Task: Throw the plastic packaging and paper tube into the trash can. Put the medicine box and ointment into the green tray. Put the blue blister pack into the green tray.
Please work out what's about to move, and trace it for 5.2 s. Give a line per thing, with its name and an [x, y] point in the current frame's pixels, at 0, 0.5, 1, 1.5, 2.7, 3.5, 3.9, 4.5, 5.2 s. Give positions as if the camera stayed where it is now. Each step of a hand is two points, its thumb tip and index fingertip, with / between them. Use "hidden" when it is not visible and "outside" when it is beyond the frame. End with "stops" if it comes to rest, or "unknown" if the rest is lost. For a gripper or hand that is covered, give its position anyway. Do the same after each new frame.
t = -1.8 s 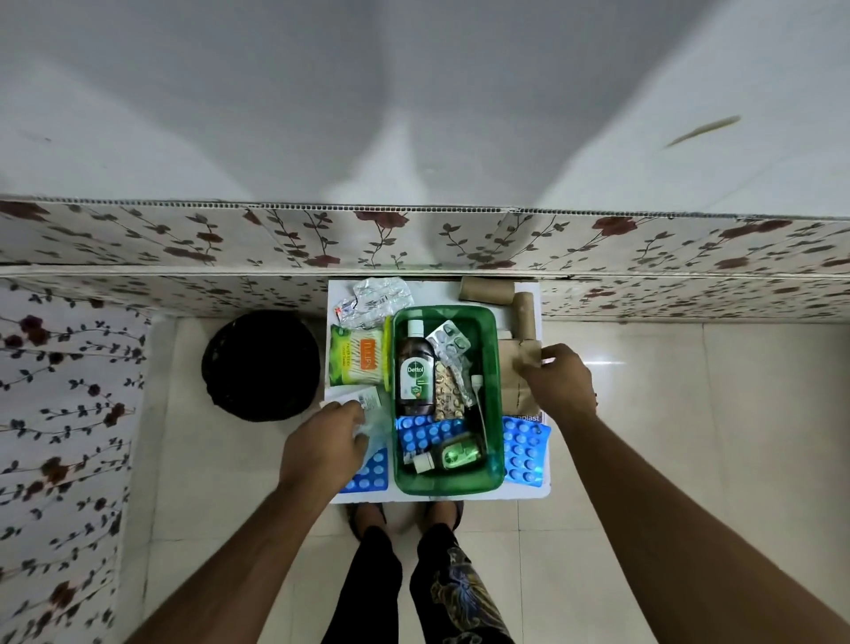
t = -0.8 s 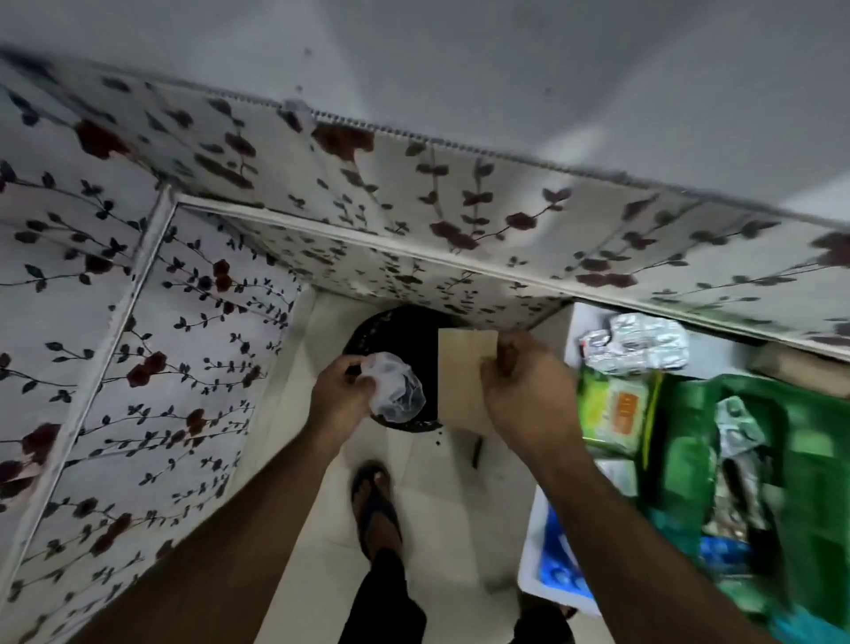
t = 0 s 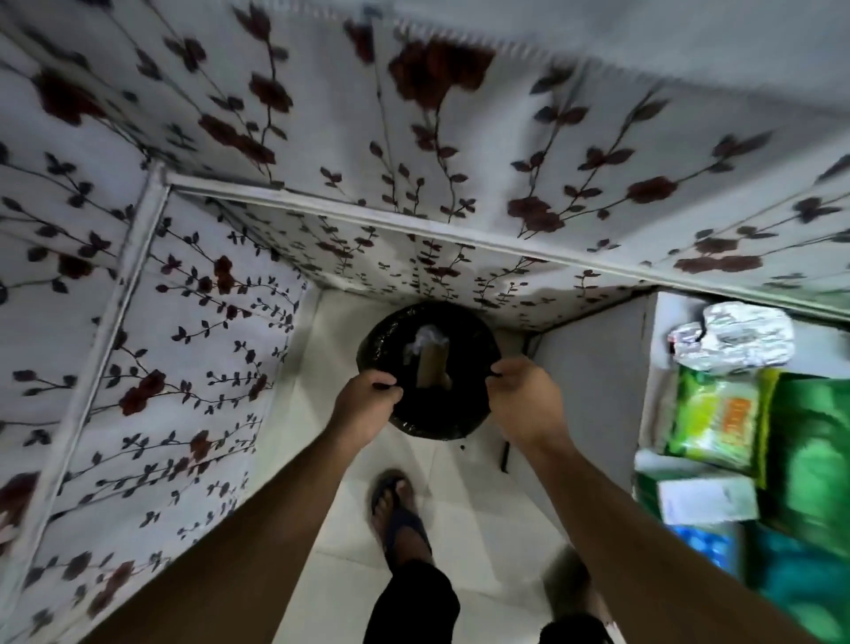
small white and green medicine box: [701, 499] [701, 499] [710, 499] outside outside stops
small blue-lidded jar: [693, 587] [693, 587] [693, 587] [693, 587] [693, 587] [679, 578] [808, 582] outside hidden
left hand: [401, 389]/[397, 385] [676, 478]/[672, 446] [707, 535]/[705, 478] outside [754, 443]/[789, 444] [714, 628]/[708, 559] outside outside [692, 560]/[682, 541]
right hand: [497, 380]/[492, 369] outside outside outside outside outside outside outside outside

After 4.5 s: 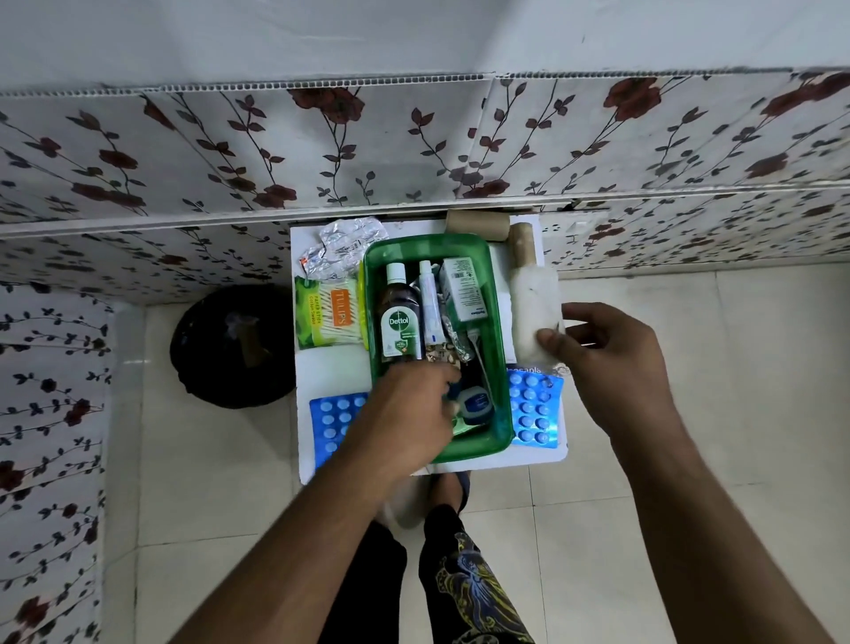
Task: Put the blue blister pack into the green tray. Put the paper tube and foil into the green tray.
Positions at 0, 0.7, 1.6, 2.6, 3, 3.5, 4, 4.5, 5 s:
white gauze roll: [535, 315] [399, 393] [403, 402] [403, 402] [403, 402] hidden hidden hidden hidden
blue blister pack: [337, 425] [337, 425] [328, 432] [469, 402] stops
blue blister pack: [534, 408] [534, 408] [539, 406] [562, 354] [466, 363] [404, 405] [423, 395] stops
green and yellow cotton swab pack: [329, 309] [329, 309] [329, 309] [329, 309] [329, 309] [329, 309] [333, 310] [329, 321] [421, 280]
brown paper tube: [522, 247] [522, 247] [522, 247] [522, 247] [522, 247] [522, 247] [522, 254] [528, 257] [542, 283]
left hand: [443, 392]/[455, 370] [307, 413]/[305, 403] [320, 425]/[291, 422] [447, 390]/[445, 355] [305, 350]/[320, 330] [310, 368]/[320, 351] [345, 311]/[290, 298] [336, 319]/[288, 311] [423, 286]/[389, 244]
right hand: [540, 330]/[550, 310] [411, 421]/[421, 409] [554, 388]/[568, 392] [596, 338]/[602, 335] [488, 339]/[486, 334] [435, 394]/[424, 356] [518, 259]/[543, 256] [529, 255]/[525, 271] [542, 276]/[543, 288]

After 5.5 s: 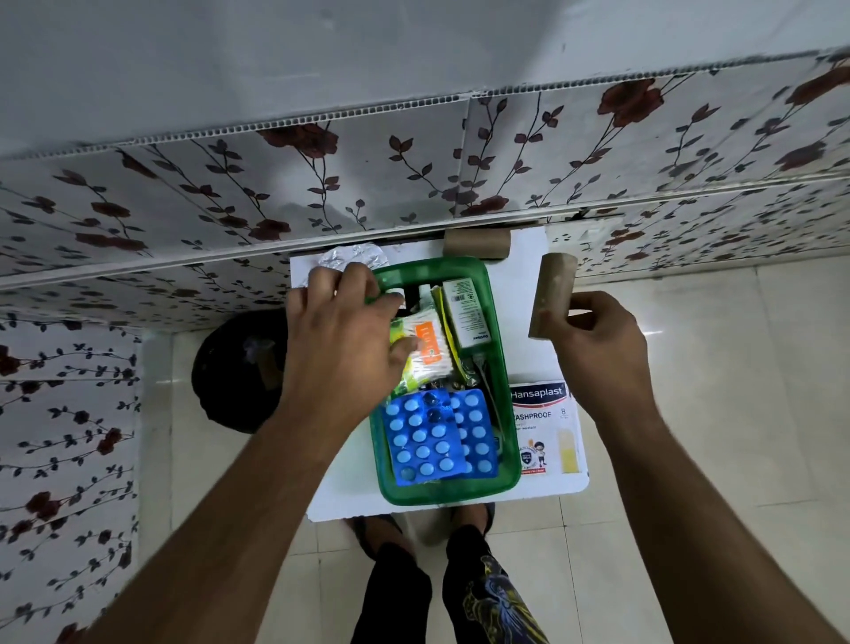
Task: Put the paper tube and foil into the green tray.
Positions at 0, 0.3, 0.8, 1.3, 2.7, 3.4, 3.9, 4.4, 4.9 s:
green and yellow cotton swab pack: [424, 345] [422, 325] [401, 327] stops
brown paper tube: [552, 296] [535, 304] [451, 348] [426, 375] hidden [444, 377] stops
brown paper tube: [477, 243] [477, 243] [477, 243] [477, 243] [520, 265] [482, 314] [424, 318] [446, 306] [457, 300]
silver foil pack: [352, 259] [352, 259] [352, 259] [352, 259] [403, 391] [447, 449] stops
left hand: [407, 346]/[385, 309] [390, 357]/[387, 302] [352, 315]/[362, 282] [296, 365]/[312, 346] [351, 398]/[371, 372] [391, 415]/[401, 401] [313, 357]/[327, 341] [319, 351]/[333, 337] [323, 352]/[336, 338]
right hand: [553, 290]/[552, 304] [533, 314]/[541, 309] [483, 377]/[477, 347] [479, 390]/[469, 383] [520, 273]/[539, 260] [486, 337]/[493, 300] [420, 303]/[445, 323] [455, 289]/[474, 287] [463, 308]/[465, 294]

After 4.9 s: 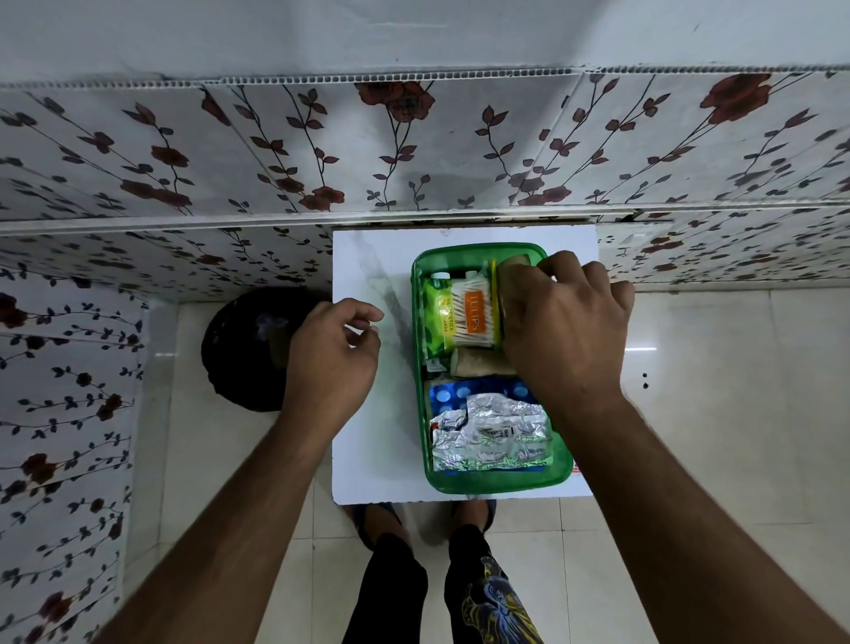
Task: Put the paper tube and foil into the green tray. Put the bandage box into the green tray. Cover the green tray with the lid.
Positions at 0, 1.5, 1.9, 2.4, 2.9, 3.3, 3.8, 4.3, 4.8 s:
Hansaplast bandage box: hidden [616, 351] [465, 311] stops
Hansaplast bandage box: hidden [595, 433] [595, 433] [586, 425] [533, 394] [472, 415] stops
green plastic tray: [490, 368] [490, 368] [490, 368] [490, 368] [490, 368] [490, 368] [490, 366] [559, 362] [484, 359]
green lid with yellow label: hidden hidden hidden hidden hidden hidden hidden [393, 372] [439, 347]
left hand: [369, 329]/[385, 316] [597, 326]/[607, 257] [451, 298]/[439, 243] [467, 338]/[443, 280] [381, 328]/[376, 293] [372, 348]/[375, 322] [407, 359]/[410, 375] [373, 348]/[345, 368] [478, 326]/[432, 343]
right hand: [525, 296]/[523, 283] [650, 349]/[675, 339] [634, 378]/[639, 373] [596, 416]/[617, 401] [564, 369]/[576, 363] [516, 387]/[519, 356] [561, 367]/[567, 387] [629, 376]/[627, 399] [535, 368]/[532, 368]

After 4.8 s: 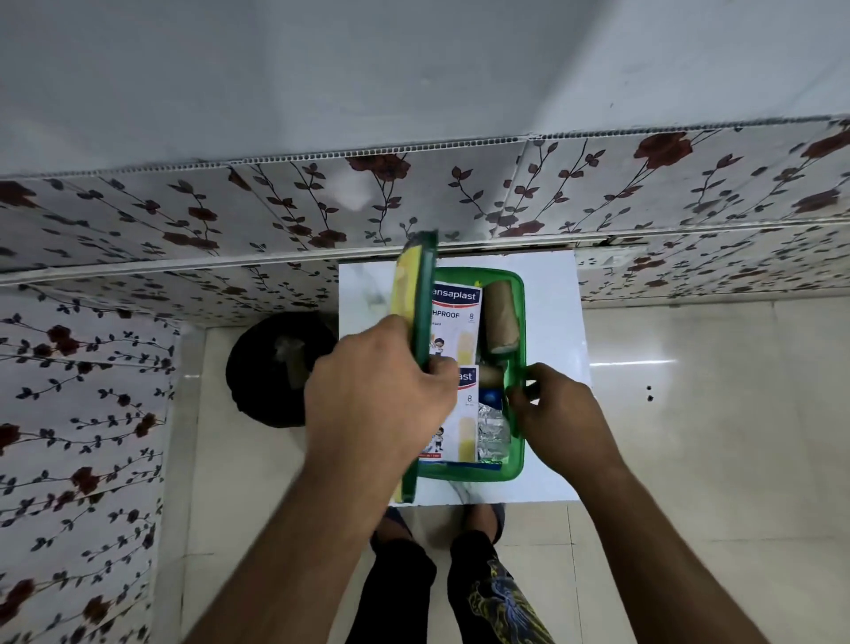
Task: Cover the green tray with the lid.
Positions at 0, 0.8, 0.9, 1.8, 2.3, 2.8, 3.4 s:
green plastic tray: [467, 374] [518, 370] [518, 370] [463, 375] stops
green lid with yellow label: [416, 365] [444, 373] [451, 371] [463, 375] stops
left hand: [448, 347]/[410, 362] [407, 331]/[407, 308] [412, 335]/[415, 308] [419, 260]/[438, 273] [426, 346]/[426, 334] [433, 443]/[432, 420] [429, 444]/[425, 420]
right hand: [513, 382]/[514, 382] [494, 368]/[503, 357] [498, 362]/[513, 341] [523, 266]/[497, 279] [513, 354]/[506, 340] [494, 444]/[509, 404] [495, 441]/[503, 407]

